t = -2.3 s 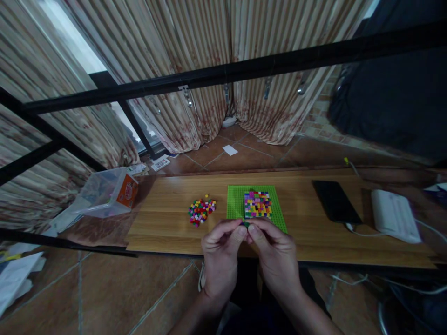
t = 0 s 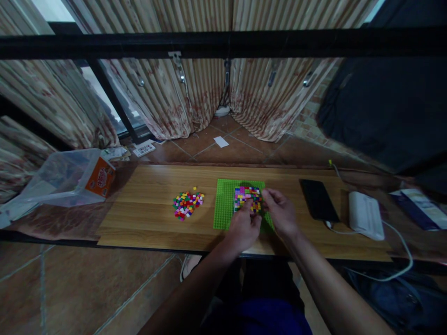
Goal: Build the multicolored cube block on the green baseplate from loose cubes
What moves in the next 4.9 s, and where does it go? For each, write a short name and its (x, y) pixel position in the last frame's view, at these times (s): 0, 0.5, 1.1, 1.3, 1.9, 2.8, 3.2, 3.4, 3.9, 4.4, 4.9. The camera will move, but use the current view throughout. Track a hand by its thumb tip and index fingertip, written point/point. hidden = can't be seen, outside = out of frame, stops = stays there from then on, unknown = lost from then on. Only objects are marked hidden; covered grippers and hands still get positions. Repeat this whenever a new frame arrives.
left hand: (260, 218)/(255, 199) (259, 218)/(255, 200) (258, 217)/(255, 199) (258, 217)/(254, 198) (256, 216)/(254, 199) (182, 233)/(185, 224) (175, 233)/(177, 225) (176, 230)/(181, 216) (180, 221)/(186, 221) (188, 223)/(192, 217) (248, 201)/(252, 200)
right hand: (262, 193)/(260, 193) (257, 202)/(258, 196) (256, 200)/(257, 198) (256, 201)/(254, 196) (255, 200)/(253, 197) (215, 219)/(210, 216) (187, 219)/(184, 218) (189, 219)/(187, 219) (194, 217)/(187, 217) (204, 229)/(196, 229) (269, 223)/(265, 220)

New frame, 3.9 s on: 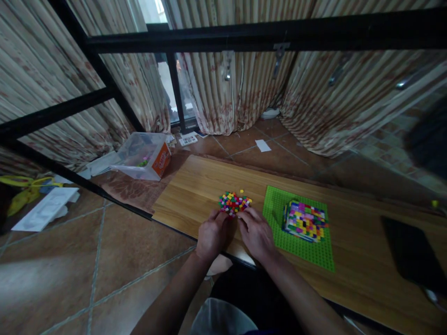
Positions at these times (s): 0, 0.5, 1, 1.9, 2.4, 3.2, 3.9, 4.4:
left hand: (226, 219)/(230, 219) (237, 224)/(241, 219) (317, 223)/(323, 223) (312, 218)/(318, 208) (311, 218)/(314, 202) (233, 221)/(233, 214) (231, 221)/(233, 217) (249, 224)/(251, 221)
right hand: (241, 219)/(234, 216) (255, 237)/(246, 233) (342, 258)/(333, 252) (339, 224)/(335, 218) (317, 212)/(319, 208) (281, 227)/(273, 222) (241, 214)/(235, 212) (255, 219)/(248, 218)

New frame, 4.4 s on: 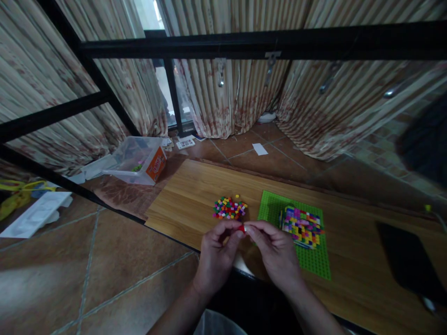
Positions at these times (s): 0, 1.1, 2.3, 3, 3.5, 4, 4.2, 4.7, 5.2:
red cube: (242, 228) hidden (250, 243) (259, 246) (269, 250) (280, 252) (286, 252) (308, 254) hidden
white cube: hidden (235, 223) (255, 240) (263, 244) (274, 251) (286, 252) (293, 253) hidden hidden
left hand: (243, 233)/(245, 229) (221, 234)/(219, 231) (257, 247)/(256, 242) (267, 250)/(266, 246) (277, 257)/(276, 253) (281, 260)/(279, 244) (291, 263)/(291, 247) (311, 260)/(321, 258) (309, 228)/(316, 227)
right hand: (249, 228)/(242, 226) (238, 225)/(231, 224) (258, 242)/(256, 224) (268, 248)/(262, 236) (276, 256)/(270, 256) (289, 252)/(280, 256) (299, 253)/(288, 258) (311, 252)/(304, 257) (342, 251)/(325, 252)

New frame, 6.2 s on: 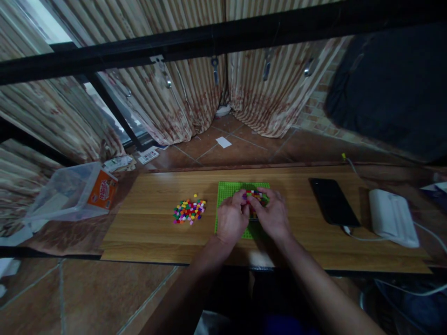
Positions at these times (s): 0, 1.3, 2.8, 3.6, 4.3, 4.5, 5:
purple cube: hidden hidden (203, 221) (208, 230) (209, 231) stops
pink cube: hidden hidden (209, 222) (214, 228) (215, 229) (218, 229) (217, 234)
left hand: (245, 205)/(247, 193) (186, 234)/(188, 224) (204, 224)/(206, 223) (208, 234)/(209, 234) (212, 236)/(208, 222) stops
right hand: (251, 197)/(257, 190) (206, 215)/(202, 213) (210, 222)/(211, 220) (215, 230)/(213, 223) (217, 230)/(214, 226) (221, 231)/(214, 226) (221, 233)/(219, 212)

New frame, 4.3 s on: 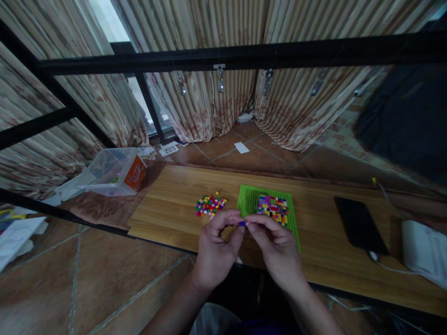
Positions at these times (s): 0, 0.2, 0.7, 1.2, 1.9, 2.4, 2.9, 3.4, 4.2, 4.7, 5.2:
purple cube: (242, 224) (242, 224) (245, 225) (245, 225) (246, 225) (261, 218) hidden hidden hidden hidden hidden
left hand: (243, 229)/(242, 215) (243, 229)/(243, 217) (245, 229)/(243, 218) (245, 228)/(242, 218) (248, 226)/(243, 219) (260, 219)/(258, 211) (267, 207)/(275, 198) (265, 208)/(274, 192) (265, 212)/(264, 190) (212, 223)/(213, 213) (210, 222)/(211, 213)
right hand: (249, 225)/(245, 221) (252, 226)/(246, 221) (254, 227)/(253, 208) (256, 227)/(257, 205) (256, 228)/(256, 212) (281, 226)/(281, 216) (302, 223)/(297, 220) (284, 203)/(283, 196) (270, 202)/(276, 196) (236, 211)/(227, 204) (226, 201)/(223, 203)

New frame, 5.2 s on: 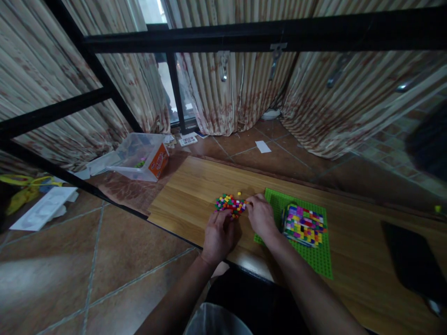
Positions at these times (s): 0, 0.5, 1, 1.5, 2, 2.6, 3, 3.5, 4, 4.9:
orange cube: (244, 205) (252, 222) (280, 241) (297, 223) (297, 218) hidden hidden hidden hidden hidden
green cube: hidden hidden hidden hidden (247, 215) (247, 215) (247, 215) (247, 215) (245, 215) (257, 231)
left hand: (231, 223)/(233, 214) (249, 219)/(248, 231) (262, 232)/(256, 246) (254, 221)/(257, 213) (296, 235)/(300, 223) (299, 235)/(301, 225) (301, 236)/(301, 225) (259, 237)/(262, 225) (227, 225)/(227, 218) (255, 233)/(254, 231)
right hand: (249, 203)/(244, 205) (255, 226)/(248, 227) (281, 240)/(273, 240) (300, 221)/(295, 227) (301, 219)/(295, 221) (304, 212)/(301, 212) (301, 213)/(300, 211) (290, 219)/(284, 216) (248, 218)/(245, 219) (260, 234)/(256, 228)

